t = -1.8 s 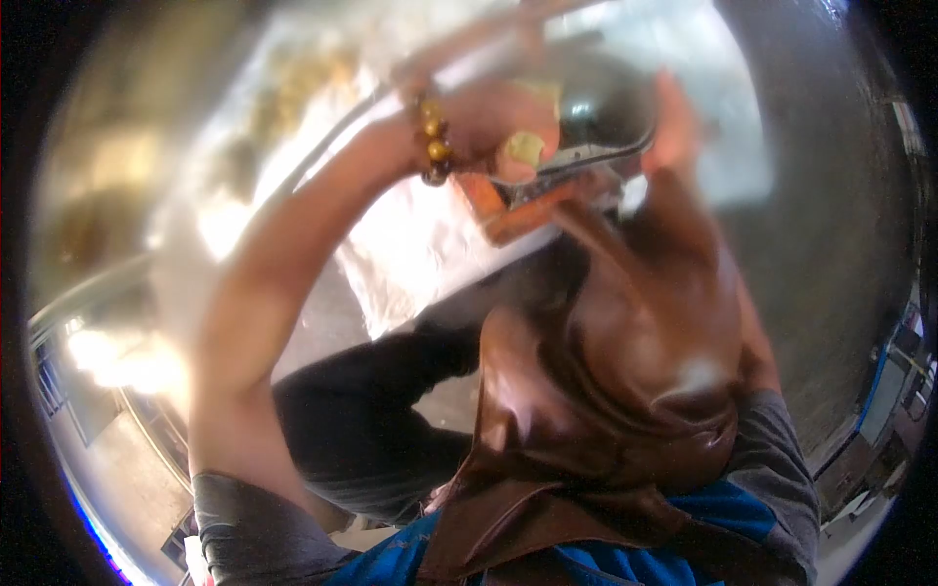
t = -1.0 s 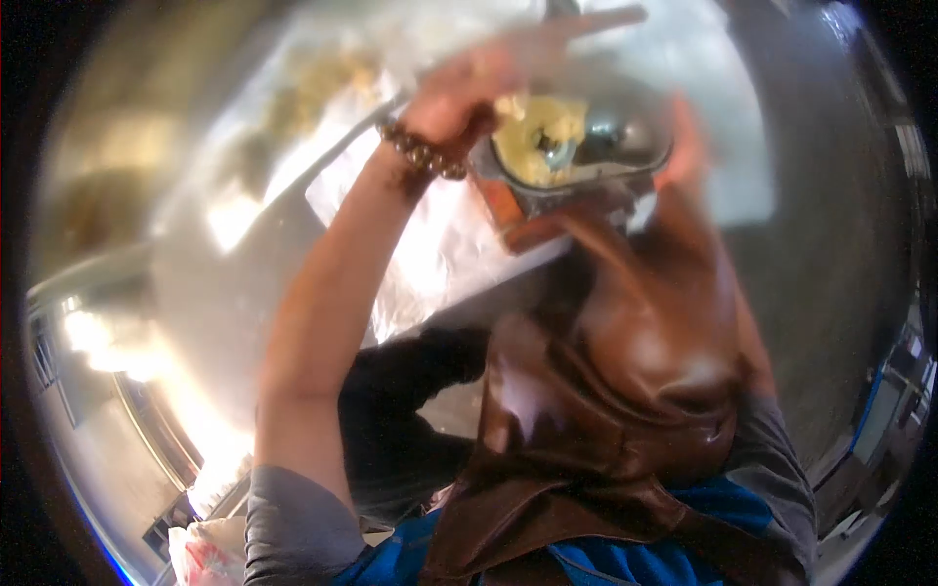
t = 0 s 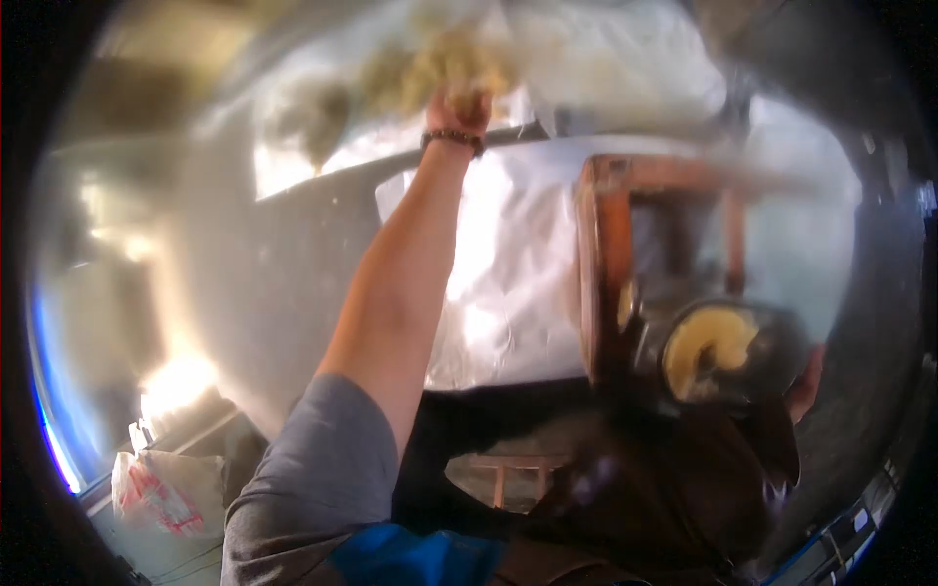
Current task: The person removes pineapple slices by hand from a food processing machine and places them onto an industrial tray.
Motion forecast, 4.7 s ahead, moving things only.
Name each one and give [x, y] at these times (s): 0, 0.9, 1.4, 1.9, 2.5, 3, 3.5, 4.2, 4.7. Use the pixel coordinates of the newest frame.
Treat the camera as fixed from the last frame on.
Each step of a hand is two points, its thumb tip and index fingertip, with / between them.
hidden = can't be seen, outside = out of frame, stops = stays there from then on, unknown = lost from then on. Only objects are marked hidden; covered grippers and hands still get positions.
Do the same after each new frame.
first handful of yellow pineapple slices: [465, 103] [491, 76] [506, 85] [504, 76] [485, 85] stops
left hand: [445, 84]/[466, 86] [498, 94]/[474, 56] [497, 89]/[500, 71] [512, 95]/[496, 58] [494, 59]/[472, 30] [719, 338]/[761, 318] [668, 327]/[668, 311] [755, 386]/[764, 367] [683, 334]/[696, 316]
right hand: [819, 359]/[810, 341] [819, 361]/[804, 349] [812, 352]/[797, 335] [818, 350]/[807, 339] [810, 333]/[799, 322] [813, 311]/[800, 303] [785, 309]/[774, 296] [794, 323]/[771, 302] [782, 289]/[758, 275]

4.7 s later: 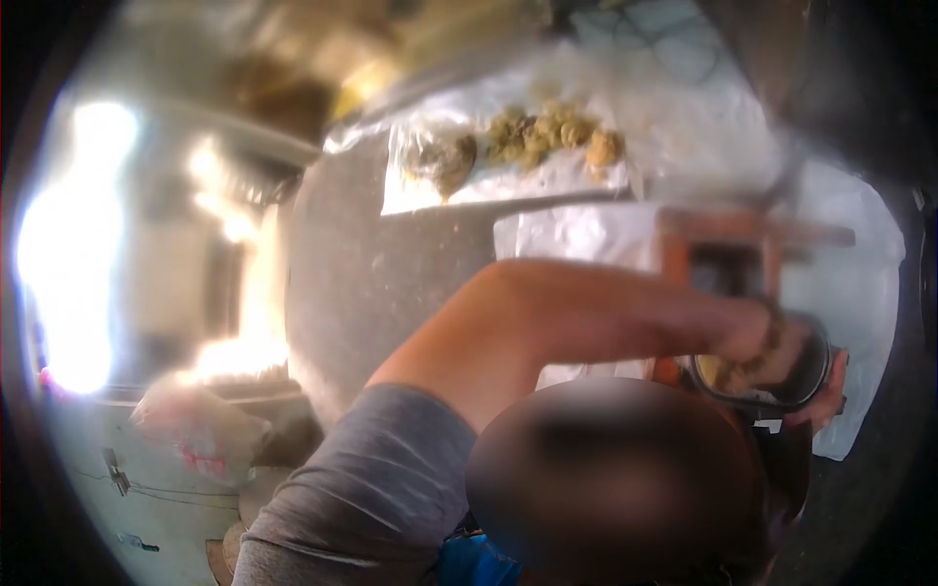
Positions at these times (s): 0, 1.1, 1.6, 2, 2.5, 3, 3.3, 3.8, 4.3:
left hand: [749, 382]/[761, 367] [733, 377]/[745, 367] [794, 384]/[816, 368] [732, 366]/[752, 355] [737, 349]/[746, 338] [725, 350]/[733, 343] [726, 348]/[734, 344] [726, 310]/[740, 285] [726, 322]/[744, 294]
right hand: [840, 351]/[821, 337] [841, 345]/[821, 333] [837, 347]/[815, 333] [834, 344]/[812, 335] [836, 349]/[818, 336] [837, 350]/[822, 338] [844, 359]/[830, 344] stops

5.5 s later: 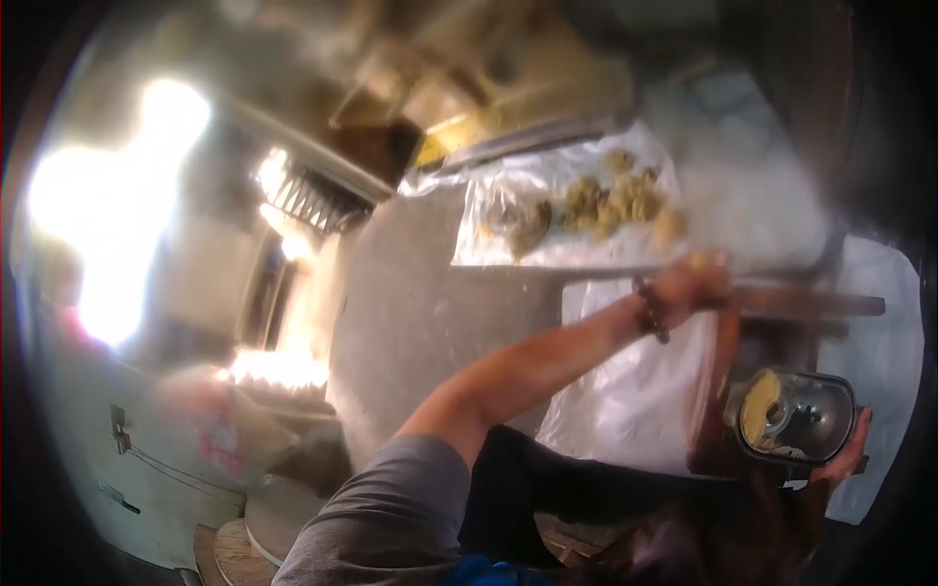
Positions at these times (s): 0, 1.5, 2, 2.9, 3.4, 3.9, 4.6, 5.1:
second handful of yellow pineapple slices: [703, 264] [644, 229] [651, 210] hidden hidden hidden hidden hidden
third handful of yellow pineapple slices: [759, 406] [759, 406] [759, 406] [759, 406] hidden hidden hidden [752, 424]
left hand: [720, 256]/[730, 266] [644, 209]/[646, 213] [669, 222]/[655, 198] [668, 219]/[671, 186] [753, 451]/[790, 418] [747, 438]/[785, 396] [748, 457]/[773, 404] [734, 433]/[766, 398]

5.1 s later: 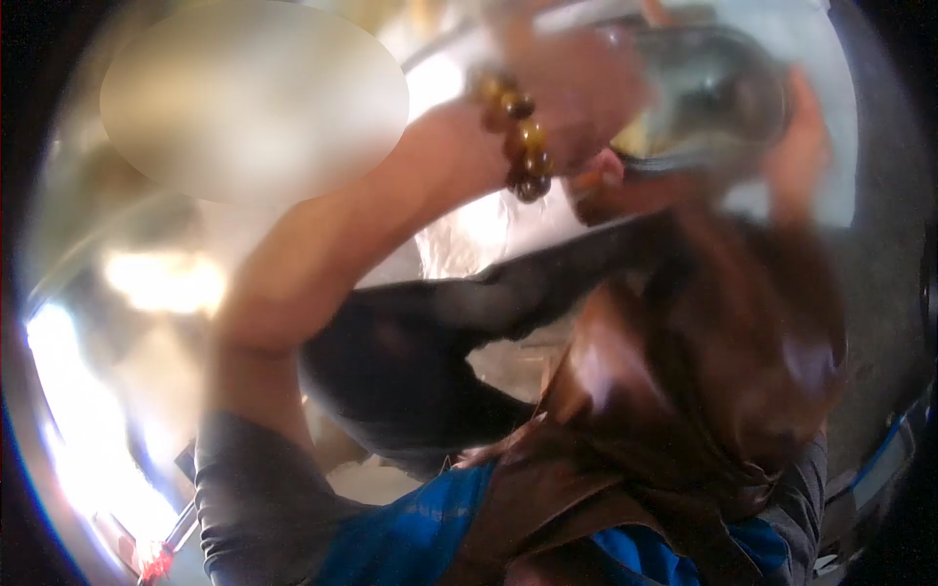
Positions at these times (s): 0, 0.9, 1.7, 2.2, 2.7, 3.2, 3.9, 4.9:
third handful of yellow pineapple slices: [632, 139] [629, 141] [634, 148] [634, 156] [622, 146] [623, 148] [649, 147] [453, 37]
left hand: [607, 163]/[627, 95] [624, 174]/[625, 96] [626, 177]/[647, 111] [616, 180]/[635, 139] [609, 158]/[621, 115] [626, 170]/[631, 126] [665, 166]/[661, 127] [465, 39]/[470, 23]
right hand: [793, 72]/[778, 63] [808, 83]/[791, 72] [814, 70]/[791, 57] [813, 72]/[793, 56] [803, 74]/[782, 64] [810, 77]/[789, 68] stops

